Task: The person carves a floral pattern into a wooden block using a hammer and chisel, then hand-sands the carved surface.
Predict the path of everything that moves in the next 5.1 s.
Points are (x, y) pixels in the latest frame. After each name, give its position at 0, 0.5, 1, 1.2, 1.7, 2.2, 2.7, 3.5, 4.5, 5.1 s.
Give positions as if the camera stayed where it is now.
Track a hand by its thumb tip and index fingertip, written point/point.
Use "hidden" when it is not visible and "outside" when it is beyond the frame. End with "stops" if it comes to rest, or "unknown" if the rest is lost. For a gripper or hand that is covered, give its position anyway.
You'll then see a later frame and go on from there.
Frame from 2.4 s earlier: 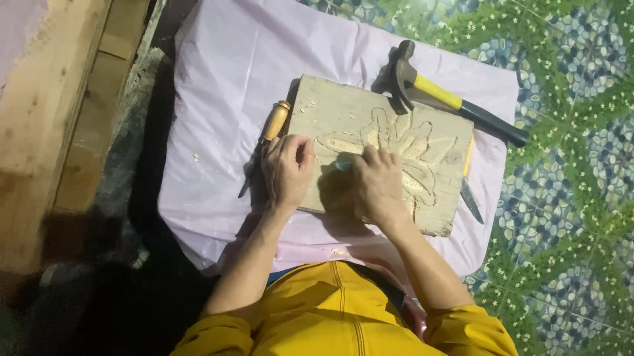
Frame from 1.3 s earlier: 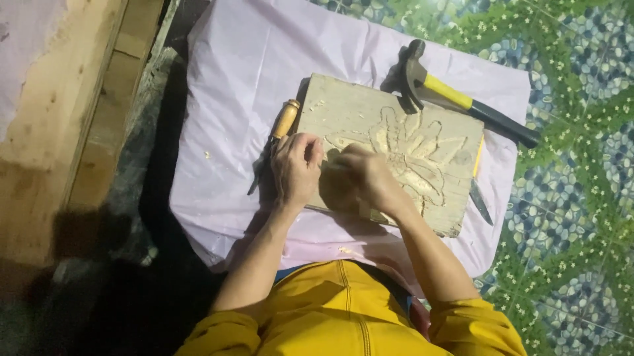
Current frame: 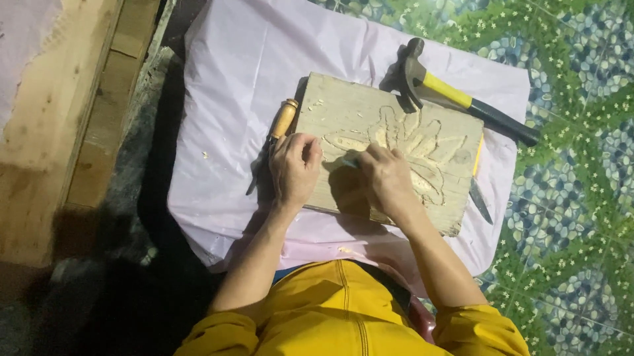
small blue-grey sandpaper piece: (351, 160) (372, 154) (346, 166) (361, 158) (352, 156) (356, 157) (348, 164) (390, 204) (375, 164) (338, 167)
left hand: (317, 140)/(315, 146) (316, 141)/(315, 144) (318, 140)/(317, 144) (316, 141)/(314, 144) (317, 141)/(315, 144) (318, 140)/(317, 143) (318, 140)/(317, 144) (376, 198)/(373, 185) (340, 164)/(333, 165) (335, 163)/(332, 165)
right hand: (360, 171)/(358, 168) (383, 174)/(386, 162) (357, 173)/(358, 169) (379, 171)/(377, 170) (368, 169)/(368, 166) (365, 168)/(366, 169) (359, 172)/(360, 171) (375, 212)/(379, 197) (379, 168)/(380, 166) (356, 178)/(352, 173)

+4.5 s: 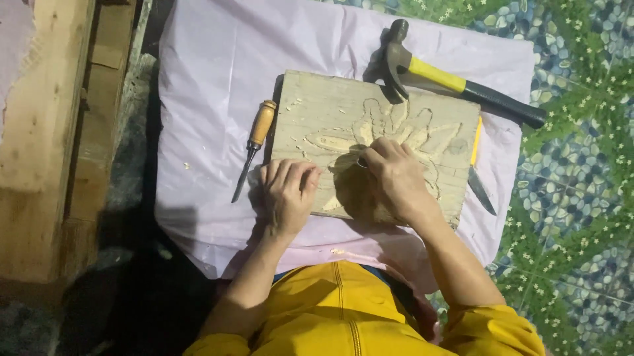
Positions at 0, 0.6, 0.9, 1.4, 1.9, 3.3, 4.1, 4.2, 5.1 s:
small blue-grey sandpaper piece: (364, 161) (324, 169) hidden hidden hidden (349, 161) hidden hidden (351, 162)
right hand: (369, 165)/(369, 164) (343, 179)/(339, 173) (366, 165)/(362, 164) (388, 158)/(383, 154) (368, 161)/(369, 156) (368, 164)/(366, 164) (369, 166)/(368, 163) (357, 173)/(352, 169) (371, 171)/(367, 165)

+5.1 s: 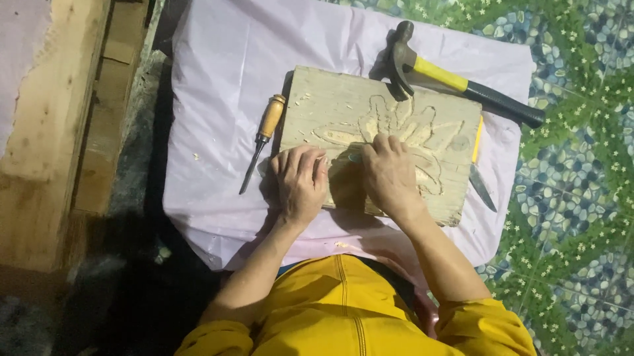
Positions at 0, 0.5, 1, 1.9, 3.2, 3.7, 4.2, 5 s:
small blue-grey sandpaper piece: (355, 157) hidden hidden hidden (382, 185) (379, 186) (384, 190) (384, 180)
left hand: (325, 156)/(324, 153) (321, 156)/(324, 154) (323, 156)/(325, 153) (323, 155)/(323, 152) (361, 181)/(354, 164) (364, 189)/(360, 183) (361, 188)/(355, 187) (321, 154)/(321, 152)
right hand: (374, 166)/(370, 160) (370, 175)/(364, 156) (344, 191)/(350, 164) (347, 176)/(344, 165) (368, 191)/(368, 187) (373, 188)/(380, 174) (372, 191)/(372, 184) (384, 183)/(377, 174)

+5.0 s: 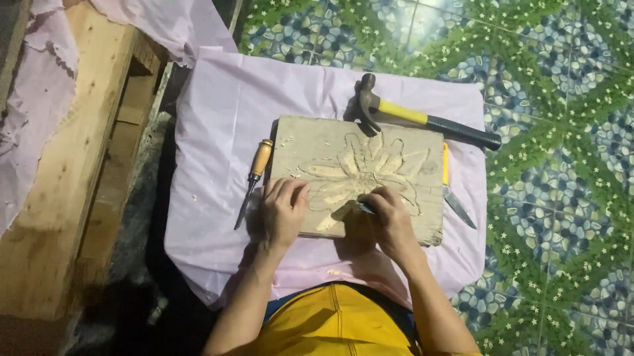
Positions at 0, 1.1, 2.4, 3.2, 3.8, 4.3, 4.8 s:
right hand: (366, 209)/(359, 201) (322, 214)/(319, 206) (353, 205)/(350, 201) (333, 198)/(322, 194) (357, 200)/(356, 196) (347, 206)/(345, 202) (324, 209)/(316, 201)

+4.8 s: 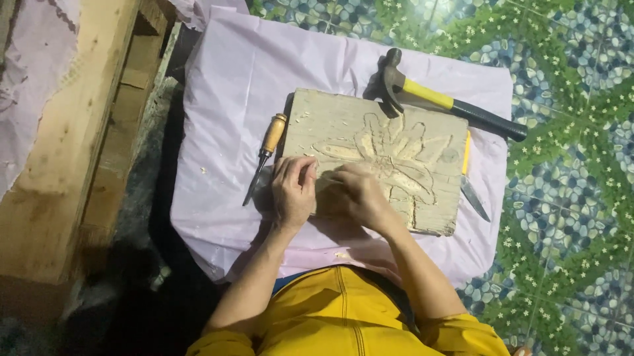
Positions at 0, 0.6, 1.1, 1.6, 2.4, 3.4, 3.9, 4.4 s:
small blue-grey sandpaper piece: hidden hidden hidden hidden hidden (393, 180) (354, 175) (367, 169)
left hand: (314, 162)/(314, 161) (310, 163)/(311, 162) (310, 162)/(310, 161) (308, 161)/(309, 160) (308, 161)/(309, 160) (342, 178)/(336, 169) (320, 177)/(320, 176) (319, 174)/(319, 174)
right hand: (336, 191)/(327, 182) (329, 196)/(327, 175) (336, 199)/(332, 189) (348, 191)/(346, 180) (381, 175)/(379, 175) (383, 189)/(385, 178) (366, 185)/(363, 179) (368, 181)/(363, 174)

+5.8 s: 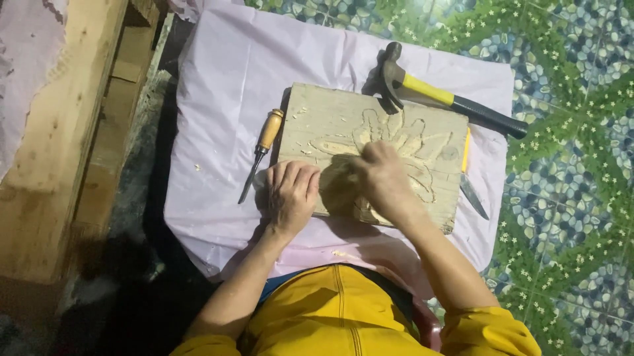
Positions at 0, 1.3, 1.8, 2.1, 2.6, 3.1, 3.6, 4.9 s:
small blue-grey sandpaper piece: hidden (392, 176) (300, 196) (293, 205) (314, 225) hidden hidden (319, 240)
left hand: (318, 171)/(318, 171) (331, 175)/(336, 166) (274, 161)/(278, 144) (269, 164)/(274, 149) (282, 157)/(281, 153) (319, 167)/(317, 167) stops
right hand: (358, 172)/(354, 172) (392, 179)/(390, 174) (305, 207)/(304, 203) (303, 196)/(304, 191) (324, 227)/(321, 224) (358, 204)/(355, 202) (357, 202)/(358, 197) (327, 241)/(317, 237)

